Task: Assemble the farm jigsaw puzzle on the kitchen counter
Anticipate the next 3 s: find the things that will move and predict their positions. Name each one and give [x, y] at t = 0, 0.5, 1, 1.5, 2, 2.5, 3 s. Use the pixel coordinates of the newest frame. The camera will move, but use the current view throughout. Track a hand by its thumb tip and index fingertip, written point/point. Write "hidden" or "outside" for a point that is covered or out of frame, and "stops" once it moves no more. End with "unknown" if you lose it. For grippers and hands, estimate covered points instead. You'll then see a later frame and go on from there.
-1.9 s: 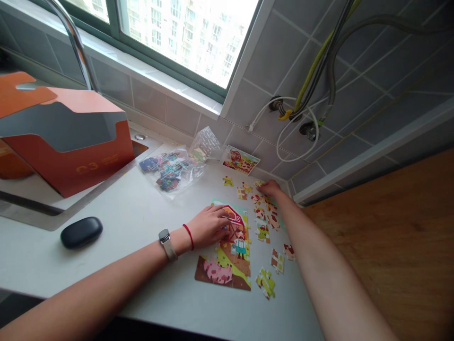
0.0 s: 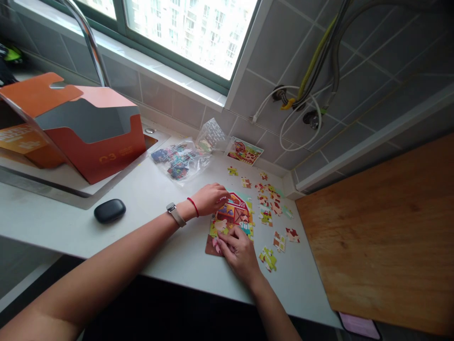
left hand: [227, 200]/[229, 201] [219, 219]/[222, 215] [214, 233]/[217, 230] [204, 240]/[215, 241] [208, 238]/[216, 239] [209, 239]/[218, 240] [211, 250]/[222, 228]
right hand: [220, 239]/[214, 237] [219, 241]/[214, 236] [241, 231]/[234, 229] [228, 238]/[219, 231] [226, 236]/[219, 230] [225, 239]/[218, 227] [267, 247]/[256, 241]

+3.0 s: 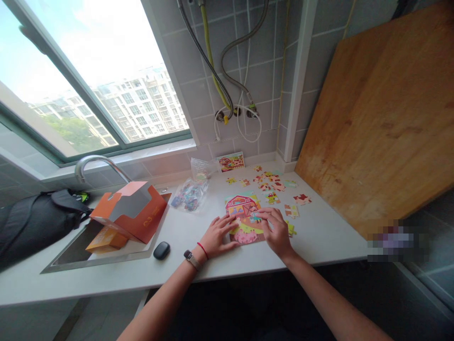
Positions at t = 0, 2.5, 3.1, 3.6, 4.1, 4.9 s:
left hand: [237, 245]/[238, 225] [244, 213]/[247, 207] [239, 209]/[243, 206] [239, 207]/[242, 205] [243, 210]/[246, 208] [244, 211]/[247, 208]
right hand: [265, 217]/[256, 217] [245, 222]/[235, 216] [256, 185]/[253, 180] [257, 179]/[256, 175] [279, 174]/[284, 169] [262, 191]/[262, 184]

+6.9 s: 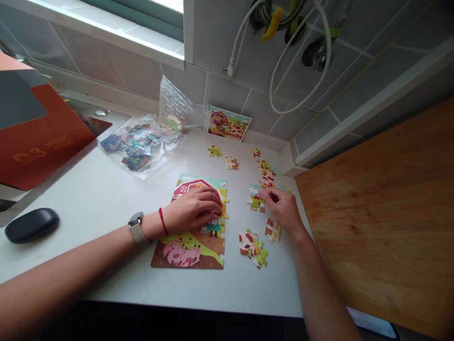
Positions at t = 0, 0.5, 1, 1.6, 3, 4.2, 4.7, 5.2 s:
brown-spotted white cow puzzle piece: [248, 243] [248, 243] [248, 243] [248, 243] [250, 195] [244, 191] stops
lime green and white puzzle piece: [260, 254] [260, 254] [260, 254] [260, 254] [260, 254] [260, 254] [235, 216] [233, 217]
left hand: [218, 215]/[224, 215] [218, 216]/[226, 216] [217, 212]/[224, 205] [228, 231]/[234, 228] [246, 224]/[256, 193] [228, 191]/[227, 192] [216, 217]/[223, 216] [215, 222]/[222, 222]
right hand: [261, 189]/[264, 201] [272, 197]/[276, 196] [253, 207]/[251, 194] [298, 184]/[287, 180] [291, 184]/[282, 181] [246, 208]/[243, 196] [233, 223]/[231, 209] [231, 223]/[226, 211]

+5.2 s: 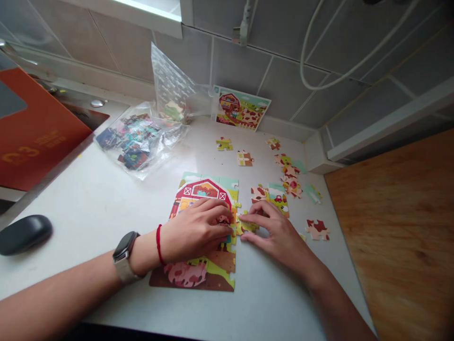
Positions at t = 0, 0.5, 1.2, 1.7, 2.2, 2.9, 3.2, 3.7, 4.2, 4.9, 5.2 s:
lime green and white puzzle piece: [246, 225] [248, 227] [264, 234] stops
lime green grass puzzle piece: [224, 144] [224, 144] [224, 144] [225, 143] [229, 148] [235, 223] [251, 203] [251, 199] [248, 202] stops
left hand: [224, 234]/[232, 234] [225, 234]/[233, 232] [215, 200]/[218, 198] [231, 147]/[229, 133] [230, 152]/[231, 140] [246, 209]/[252, 187] [244, 207]/[248, 184] [242, 212]/[251, 190] [242, 212]/[251, 191] [245, 215]/[250, 194] [245, 217]/[250, 195]
right hand: [244, 234]/[238, 219] [246, 233]/[241, 216] [260, 215]/[254, 210] [253, 224]/[248, 222] [252, 226]/[242, 214] [247, 226]/[239, 205] [262, 211]/[261, 198] [258, 219]/[265, 208] [259, 221]/[263, 212] stops

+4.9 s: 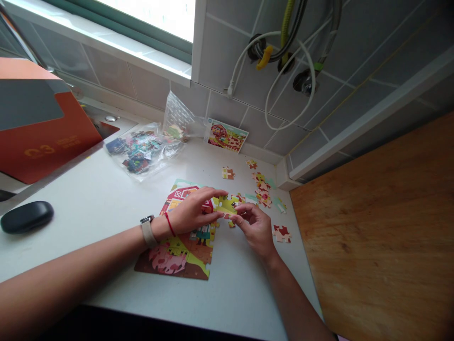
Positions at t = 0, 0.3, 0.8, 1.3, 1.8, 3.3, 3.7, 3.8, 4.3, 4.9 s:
brown-spotted white cow puzzle piece: [237, 201] [237, 201] [237, 201] [237, 201] [237, 201] [237, 201] [237, 201] [237, 201] [246, 188] hidden
lime green and white puzzle piece: [232, 224] [232, 224] [232, 224] [232, 224] [232, 224] [232, 224] [232, 224] [236, 220] [245, 203] [238, 189]
lime green grass puzzle piece: [226, 206] [225, 205] [248, 206] hidden hidden hidden hidden hidden hidden hidden
red tractor puzzle piece: [252, 207] [252, 207] [252, 207] [252, 207] [252, 207] [252, 207] [252, 207] [252, 207] [257, 199] hidden
pink and white cow puzzle piece: hidden hidden hidden hidden hidden [271, 205] [271, 201] [272, 199] [273, 200] [265, 194]
left hand: [222, 212]/[227, 196] [222, 212]/[227, 196] [217, 206]/[224, 189] [217, 205]/[222, 202] [217, 211]/[221, 212] [217, 209]/[218, 209] [218, 230]/[225, 224] [221, 236]/[232, 224] [236, 206]/[244, 197] [233, 191]/[235, 185]
right hand: [231, 216]/[235, 211] [231, 216]/[236, 212] [254, 210]/[258, 209] [298, 192]/[297, 195] [265, 199]/[270, 192] [274, 194]/[275, 189] [279, 193]/[279, 194] [282, 192]/[282, 194] [283, 191]/[279, 189] [277, 192]/[276, 193]

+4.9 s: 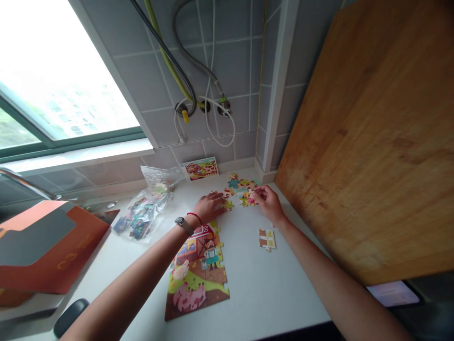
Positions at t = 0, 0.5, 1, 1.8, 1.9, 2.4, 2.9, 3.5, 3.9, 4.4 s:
lime green and white puzzle piece: [228, 205] [218, 197] stops
pink and white cow puzzle piece: [249, 197] [235, 230] [235, 230] [235, 230] [235, 230] [235, 230] [235, 230] [235, 234] [240, 233] [236, 235]
brown and cream cow puzzle piece: hidden hidden hidden hidden hidden [254, 185] [248, 229] [243, 231] [250, 231] [253, 224]
left hand: [225, 209]/[226, 203] [212, 194]/[216, 192] [203, 233]/[208, 228] [206, 233]/[210, 235] [206, 233]/[209, 234] [205, 233]/[209, 235] [212, 242]/[217, 239] [232, 241]/[232, 232] stops
right hand: [251, 192]/[255, 192] [237, 209]/[240, 207] [237, 207]/[239, 210] [244, 184]/[246, 182] [245, 186]/[245, 181] [254, 189]/[251, 184] [250, 239]/[241, 228] [240, 240]/[236, 231] [244, 238]/[242, 233] [283, 211]/[280, 199]

